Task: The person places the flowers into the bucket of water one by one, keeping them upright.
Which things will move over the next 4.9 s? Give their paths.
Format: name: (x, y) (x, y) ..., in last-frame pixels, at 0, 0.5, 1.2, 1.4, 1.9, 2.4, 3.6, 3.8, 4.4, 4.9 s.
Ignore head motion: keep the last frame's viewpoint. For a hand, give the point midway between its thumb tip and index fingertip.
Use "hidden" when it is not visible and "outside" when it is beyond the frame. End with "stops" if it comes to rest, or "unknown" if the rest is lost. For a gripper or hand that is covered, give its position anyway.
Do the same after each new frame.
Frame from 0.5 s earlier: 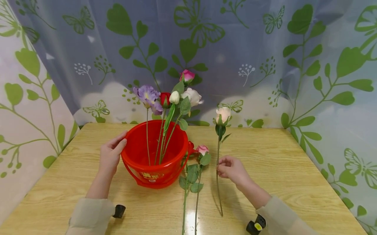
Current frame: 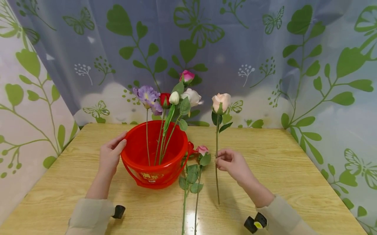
peach rose: (217, 142) (216, 131) (217, 106) (218, 97) (206, 89) (191, 102) (171, 124) (169, 125) (165, 126) (159, 128)
right hand: (214, 157) (212, 148) (210, 129) (209, 123) (196, 113) (184, 123) (174, 141) (172, 141) stops

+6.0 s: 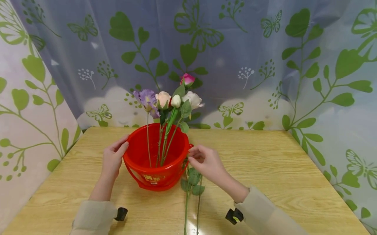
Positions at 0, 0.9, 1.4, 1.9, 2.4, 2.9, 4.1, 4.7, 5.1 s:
light pink rose: (200, 190) (200, 190) (200, 190) (200, 190) (199, 189) (201, 188) (211, 178) (215, 161) (215, 151)
right hand: (189, 154) (199, 176) (201, 189) (200, 193) (198, 193) (198, 193) (209, 179) (211, 168) (211, 160)

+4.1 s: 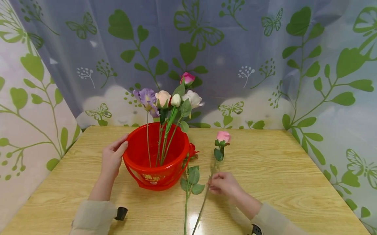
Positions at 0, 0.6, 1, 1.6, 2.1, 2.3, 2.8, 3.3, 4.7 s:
light pink rose: (211, 178) (215, 161) (215, 151) (212, 134) (208, 117) (209, 108) (211, 89) (204, 92) (186, 123)
right hand: (209, 178) (211, 167) (211, 160) (207, 149) (205, 134) (204, 125) (202, 111) (194, 111) (182, 135)

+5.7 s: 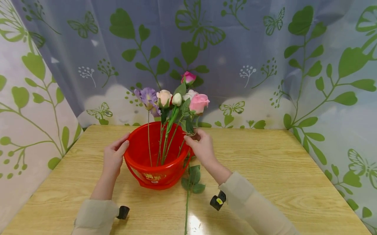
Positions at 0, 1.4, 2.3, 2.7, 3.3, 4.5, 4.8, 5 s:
right hand: (186, 134) (193, 142) (194, 178) (192, 190) (188, 195) (186, 197) (188, 194) (191, 190)

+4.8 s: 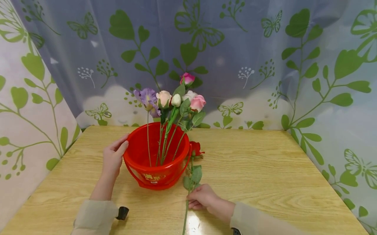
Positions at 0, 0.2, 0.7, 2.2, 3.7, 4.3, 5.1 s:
large open red rose: (190, 184) (194, 182) (199, 173) (221, 128) (176, 110) (157, 120) (155, 122)
right hand: (187, 194) (191, 190) (199, 182) (213, 149) (170, 130) (160, 145) (161, 145)

